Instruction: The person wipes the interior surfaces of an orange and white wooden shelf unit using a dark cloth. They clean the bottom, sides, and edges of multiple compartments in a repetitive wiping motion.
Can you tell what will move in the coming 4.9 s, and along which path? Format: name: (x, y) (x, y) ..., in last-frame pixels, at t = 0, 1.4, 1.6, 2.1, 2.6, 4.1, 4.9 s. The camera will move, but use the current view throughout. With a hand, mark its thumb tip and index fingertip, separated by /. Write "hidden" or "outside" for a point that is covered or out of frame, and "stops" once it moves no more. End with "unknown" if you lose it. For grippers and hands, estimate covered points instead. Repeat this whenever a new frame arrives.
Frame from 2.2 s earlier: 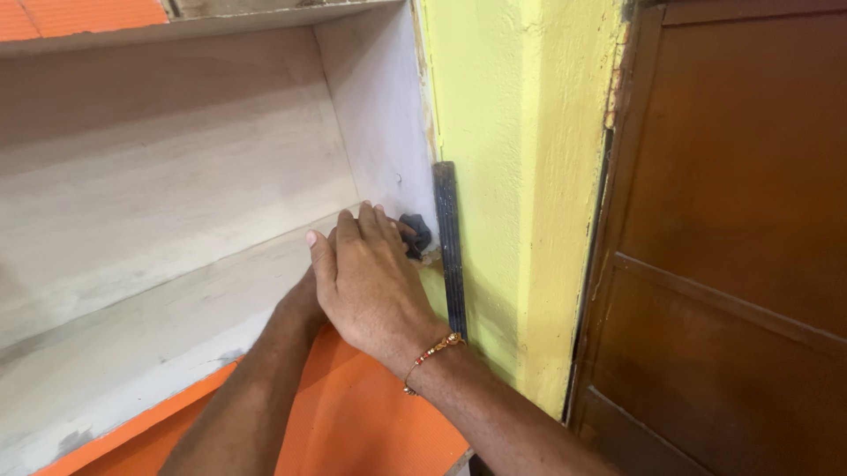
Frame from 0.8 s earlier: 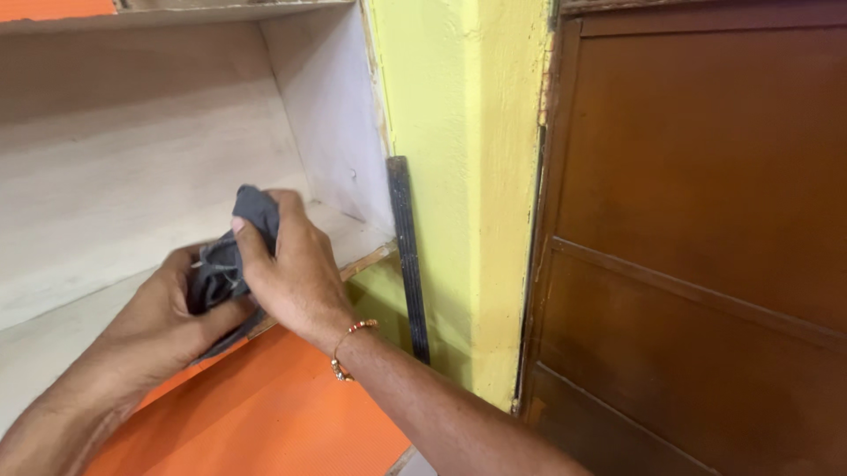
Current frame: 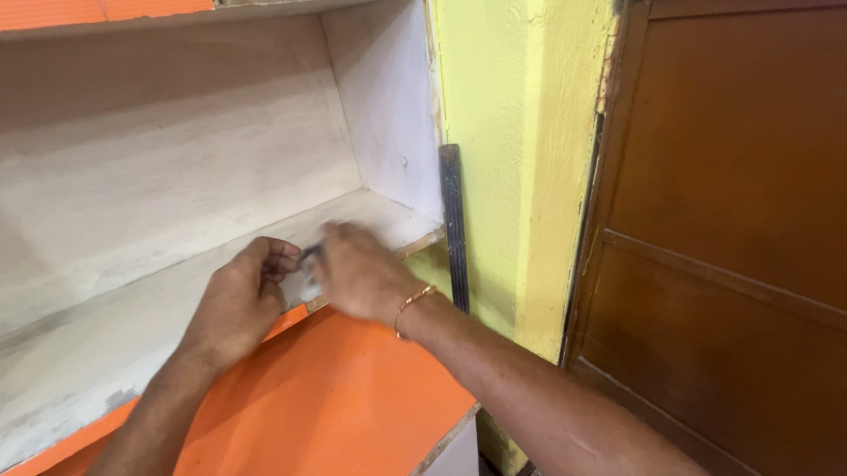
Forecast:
dark grey cloth: (310, 254) (282, 255) (383, 198) (329, 270) (327, 251) (272, 266) (290, 277)
left hand: (265, 285)/(295, 259) (215, 298)/(223, 264) (215, 298)/(223, 264) (200, 301)/(213, 258) (173, 309)/(178, 261) (183, 329)/(234, 280) (178, 317)/(206, 302)
right hand: (322, 259)/(339, 251) (284, 288)/(291, 287) (374, 234)/(376, 230) (328, 271)/(317, 265) (319, 247)/(306, 246) (346, 263)/(341, 247) (318, 203)/(304, 194)

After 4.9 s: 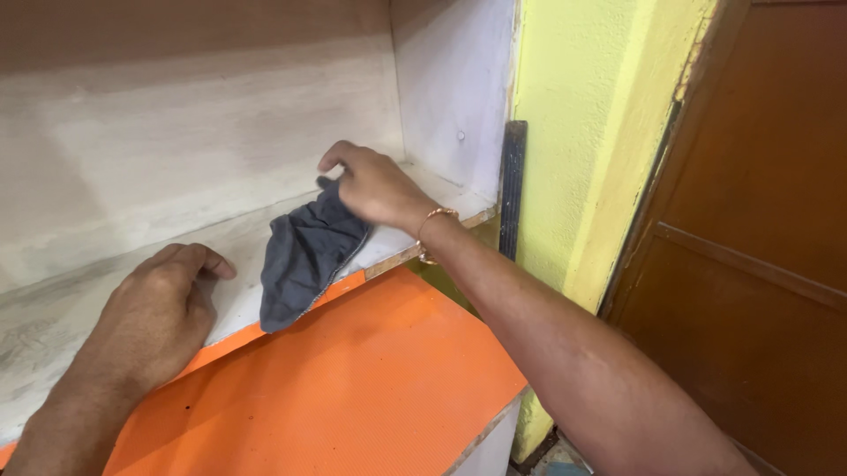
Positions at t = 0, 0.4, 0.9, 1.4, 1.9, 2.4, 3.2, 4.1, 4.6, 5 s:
dark grey cloth: (307, 254) (282, 331) (342, 262) (307, 224) (310, 208) (300, 219) (321, 22) (338, 101) (300, 115) (345, 42)
left hand: (190, 287)/(220, 274) (198, 291)/(210, 239) (213, 273)/(218, 239) (228, 277)/(223, 245) (228, 281)/(221, 245) (231, 249)/(225, 212) (283, 79)/(293, 31) (322, 85)/(326, 79) (337, 121)/(371, 84) (339, 108)/(349, 72)
right hand: (344, 178)/(327, 168) (253, 295)/(246, 277) (349, 233)/(323, 207) (307, 230)/(294, 224) (320, 224)/(309, 217) (312, 147)/(322, 154) (322, 130)/(323, 96) (349, 160)/(360, 91) (369, 130)/(374, 86) (371, 115)/(383, 77)

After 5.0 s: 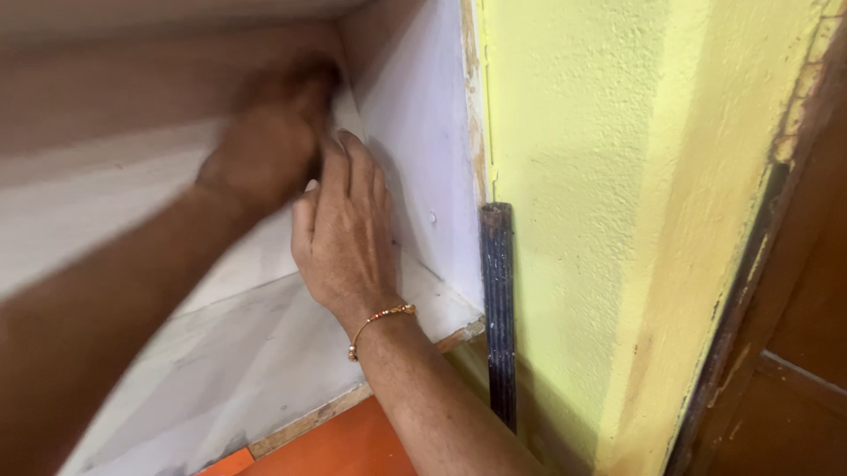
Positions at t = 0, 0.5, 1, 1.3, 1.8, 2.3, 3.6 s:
dark grey cloth: (307, 90) (296, 91) (241, 218) (165, 124) (169, 262) (108, 168) (146, 159)
left hand: (310, 166)/(318, 124) (271, 161)/(287, 120) (211, 246)/(267, 219) (120, 185)/(172, 121) (145, 247)/(152, 210) (56, 355)/(82, 275) (35, 363)/(27, 275)
right hand: (314, 186)/(327, 135) (304, 225)/(303, 148) (286, 233)/(282, 247) (283, 234)/(282, 254) (156, 286)/(158, 232) (160, 193)/(122, 177) (170, 154)/(145, 143)

